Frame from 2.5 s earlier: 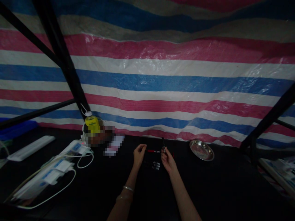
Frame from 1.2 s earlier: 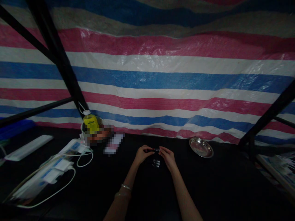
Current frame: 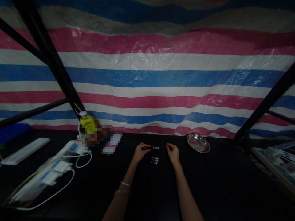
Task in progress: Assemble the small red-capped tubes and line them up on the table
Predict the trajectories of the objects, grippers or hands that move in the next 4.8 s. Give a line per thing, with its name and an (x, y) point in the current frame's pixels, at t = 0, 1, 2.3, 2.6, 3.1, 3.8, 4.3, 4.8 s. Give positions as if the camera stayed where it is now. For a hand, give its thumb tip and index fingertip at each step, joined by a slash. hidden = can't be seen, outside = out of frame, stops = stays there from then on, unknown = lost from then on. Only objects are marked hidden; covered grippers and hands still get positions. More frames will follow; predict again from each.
small red cap: hidden (157, 146) (160, 146) (164, 146) (167, 147) (171, 150) stops
left hand: (151, 149)/(151, 146) (148, 145)/(148, 140) (148, 147)/(148, 146) stops
right hand: (167, 146)/(166, 144) (159, 145)/(158, 146) (161, 147)/(159, 146) (166, 150)/(162, 145) (166, 153)/(168, 147) (160, 172)/(162, 165) (155, 168)/(157, 169) (152, 172)/(148, 173)

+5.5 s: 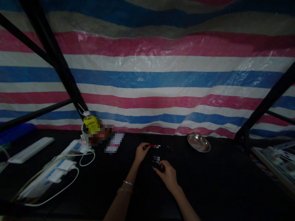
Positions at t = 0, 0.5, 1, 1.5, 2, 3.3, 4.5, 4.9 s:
black pen-like tube: (155, 157) (155, 157) (155, 157) (155, 157) (157, 158) (155, 152) stops
left hand: (150, 146)/(150, 144) (150, 146)/(151, 144) (151, 146)/(151, 144) (150, 144)/(150, 142) (149, 144)/(149, 142) (157, 154)/(156, 152) (153, 152)/(155, 148) (153, 150)/(154, 148)
right hand: (155, 169)/(158, 166) (164, 166)/(162, 167) (170, 153)/(168, 152) (158, 157)/(157, 155) (157, 158)/(159, 158) (159, 151)/(159, 151) (166, 150)/(165, 149) (167, 152)/(166, 149)

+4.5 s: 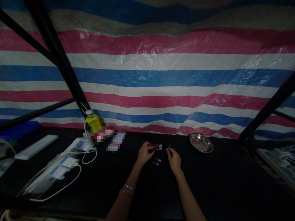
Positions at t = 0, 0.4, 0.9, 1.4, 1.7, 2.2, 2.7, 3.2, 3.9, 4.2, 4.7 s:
black pen-like tube: (156, 160) (156, 160) (156, 160) (157, 159) (158, 158) (162, 150) (156, 152) (158, 151) stops
left hand: (154, 151)/(156, 147) (155, 149)/(156, 148) (154, 149)/(155, 146) (154, 148)/(153, 144) (152, 146)/(151, 144) (148, 142)/(149, 143) (153, 151)/(158, 144) (158, 153)/(161, 146) (153, 152)/(157, 148) stops
right hand: (168, 150)/(166, 148) (169, 152)/(168, 149) (165, 151)/(165, 149) (157, 160)/(156, 158) (157, 158)/(157, 156) (165, 148)/(163, 151) (160, 151)/(159, 152) (163, 151)/(161, 150) (179, 145)/(177, 144) (179, 147)/(177, 145) (178, 147)/(176, 145)

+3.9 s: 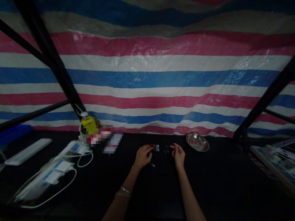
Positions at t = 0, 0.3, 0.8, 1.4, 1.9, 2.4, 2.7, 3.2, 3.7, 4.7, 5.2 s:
black pen-like tube: (151, 164) (151, 164) (151, 164) (151, 164) (151, 164) (152, 162) (157, 150) (165, 149) (154, 150) (153, 155) (151, 156)
left hand: (150, 152)/(154, 148) (151, 153)/(154, 150) (151, 153)/(154, 150) (151, 153)/(153, 151) (150, 152)/(153, 151) (144, 146)/(147, 145) (142, 145)/(144, 143) (151, 150)/(150, 140) (151, 151)/(151, 142) (150, 152)/(151, 150) (152, 154)/(151, 150)
right hand: (176, 145)/(174, 144) (176, 146)/(174, 145) (175, 147)/(174, 145) (174, 150)/(173, 146) (166, 150)/(165, 147) (150, 161)/(151, 161) (158, 150)/(158, 152) (165, 148)/(163, 149) (159, 151)/(159, 150) (151, 158)/(151, 155) (152, 157)/(152, 156)

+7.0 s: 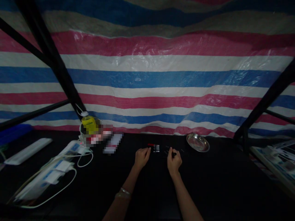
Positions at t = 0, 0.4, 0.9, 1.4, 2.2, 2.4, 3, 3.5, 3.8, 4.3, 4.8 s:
left hand: (150, 149)/(150, 155) (154, 154)/(152, 155) (151, 152)/(150, 156) (152, 150)/(149, 155) (152, 150)/(150, 154) (152, 150)/(150, 154) (153, 151)/(150, 154) stops
right hand: (171, 149)/(169, 154) (165, 152)/(162, 155) (155, 159)/(150, 153) (163, 160)/(161, 159) (166, 158)/(164, 159) (167, 157)/(165, 158) (164, 160)/(162, 157) (162, 157)/(159, 156) (167, 157)/(164, 155) (169, 159)/(166, 151) (169, 158)/(166, 151)

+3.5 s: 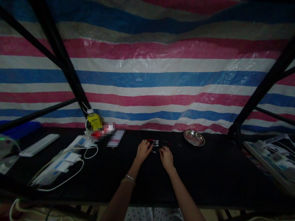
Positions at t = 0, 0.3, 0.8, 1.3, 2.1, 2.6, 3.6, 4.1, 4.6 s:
left hand: (153, 144)/(151, 148) (152, 145)/(151, 148) (153, 146)/(150, 150) (152, 146)/(151, 149) (152, 148)/(152, 150) (149, 142)/(149, 145) (146, 141)/(147, 145) (142, 139)/(143, 145) unknown
right hand: (161, 150)/(158, 150) (165, 150)/(162, 149) (167, 152)/(164, 146) (167, 151)/(165, 145) (166, 150)/(164, 144) (163, 152)/(159, 146) (164, 150)/(161, 145) (116, 185)/(113, 186) (135, 156)/(131, 154)

